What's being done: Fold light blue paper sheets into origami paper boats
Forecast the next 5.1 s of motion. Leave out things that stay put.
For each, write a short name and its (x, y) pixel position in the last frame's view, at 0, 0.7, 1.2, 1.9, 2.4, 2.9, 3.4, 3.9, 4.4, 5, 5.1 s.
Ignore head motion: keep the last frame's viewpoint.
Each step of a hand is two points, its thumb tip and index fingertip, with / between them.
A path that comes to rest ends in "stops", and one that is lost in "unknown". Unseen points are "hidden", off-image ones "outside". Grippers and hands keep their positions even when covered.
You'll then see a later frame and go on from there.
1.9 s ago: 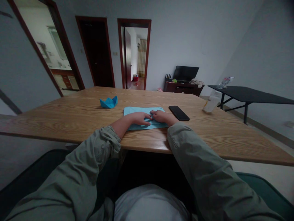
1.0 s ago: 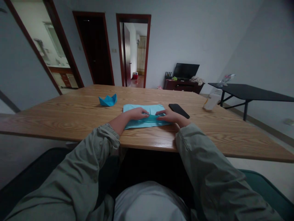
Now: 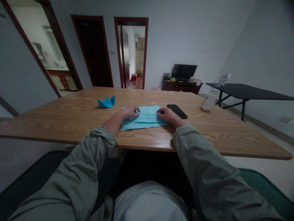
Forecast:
right hand: (159, 115)/(157, 113) (159, 115)/(157, 114) (159, 115)/(157, 114) (159, 115)/(157, 114) (158, 116)/(157, 114) (160, 114)/(159, 110) (163, 113)/(164, 112) (163, 114)/(161, 113) stops

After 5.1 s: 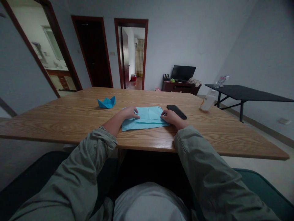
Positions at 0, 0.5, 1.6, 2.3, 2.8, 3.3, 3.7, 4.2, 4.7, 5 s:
light blue paper sheet being folded: (149, 116) (149, 116) (149, 110) (151, 96) (149, 101) (148, 103) (149, 107) (150, 105) (148, 100) (148, 109)
left hand: (139, 119)/(137, 114) (139, 118)/(137, 116) (139, 106)/(137, 109) (153, 102)/(152, 102) (142, 104)/(143, 103) (141, 105)/(141, 102) (137, 107)/(137, 103) (135, 108)/(138, 102) (136, 98)/(135, 101) (138, 108)/(136, 109)
right hand: (162, 117)/(162, 116) (163, 117)/(162, 117) (160, 111)/(161, 113) (148, 107)/(147, 106) (163, 102)/(163, 97) (161, 103)/(161, 101) (161, 106)/(161, 106) (164, 107)/(166, 106) (165, 105)/(164, 105) (160, 108)/(161, 109)

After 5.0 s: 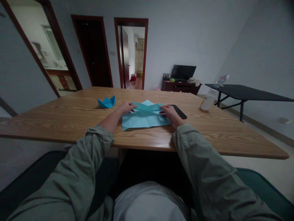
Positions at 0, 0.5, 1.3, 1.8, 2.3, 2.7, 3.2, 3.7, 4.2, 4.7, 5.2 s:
left hand: (138, 106)/(136, 108) (135, 113)/(134, 111) (136, 111)/(134, 110) (135, 111)/(136, 109) (148, 119)/(148, 113) (145, 116)/(142, 111) (141, 114)/(144, 111) (145, 103)/(143, 91) (141, 104)/(144, 100) (142, 106)/(143, 101) (147, 108)/(145, 102)
right hand: (159, 107)/(160, 108) (159, 113)/(160, 108) (160, 112)/(159, 115) (159, 112)/(160, 114) (150, 117)/(149, 113) (148, 117)/(152, 111) (149, 116)/(152, 109) (155, 107)/(152, 105) (157, 107)/(154, 100) (156, 106)/(151, 103) (152, 107)/(153, 100)

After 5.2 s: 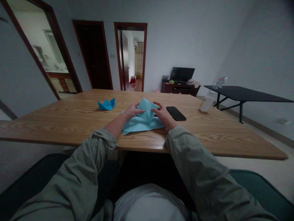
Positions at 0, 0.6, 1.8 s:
left hand: (146, 111)/(145, 105) (142, 106)/(141, 102) (146, 106)/(143, 101)
right hand: (151, 109)/(152, 103) (152, 113)/(148, 105) (147, 110)/(147, 112)

